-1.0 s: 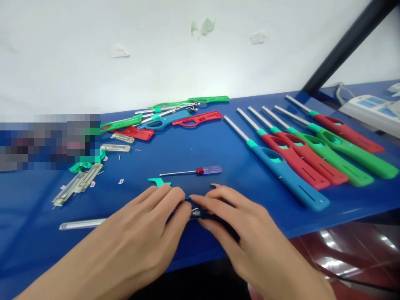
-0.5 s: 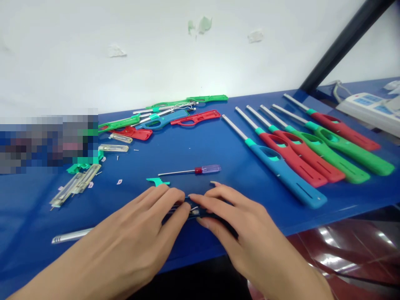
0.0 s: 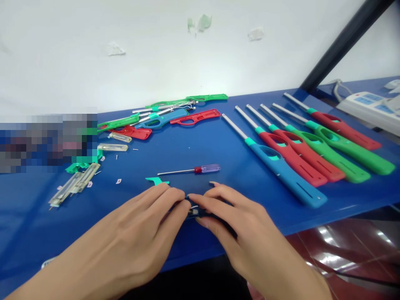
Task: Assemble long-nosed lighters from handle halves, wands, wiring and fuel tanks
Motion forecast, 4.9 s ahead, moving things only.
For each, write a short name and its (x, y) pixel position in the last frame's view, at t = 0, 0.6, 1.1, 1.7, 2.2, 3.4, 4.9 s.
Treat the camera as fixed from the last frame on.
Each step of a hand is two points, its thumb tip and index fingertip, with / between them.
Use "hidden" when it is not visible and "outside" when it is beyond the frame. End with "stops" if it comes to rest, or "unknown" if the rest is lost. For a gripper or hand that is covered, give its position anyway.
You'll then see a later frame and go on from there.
silver metal wand with wiring: (49, 262) (64, 260) (59, 269) (59, 271) (60, 271) (61, 271) (63, 269)
blue lighter handle half: (199, 211) (196, 207) (193, 208) (192, 208) (190, 209) (193, 212) (196, 212)
left hand: (163, 215)/(187, 209) (171, 214)/(190, 209) (175, 206)/(184, 208) (174, 206)/(188, 207) (173, 203)/(184, 202) (177, 212)/(191, 207) (165, 214)/(193, 211)
right hand: (202, 215)/(185, 198) (198, 210)/(194, 216) (199, 210)/(194, 216) (200, 211)/(196, 215) (198, 212)/(193, 216) (202, 209)/(197, 211) (203, 208)/(199, 215)

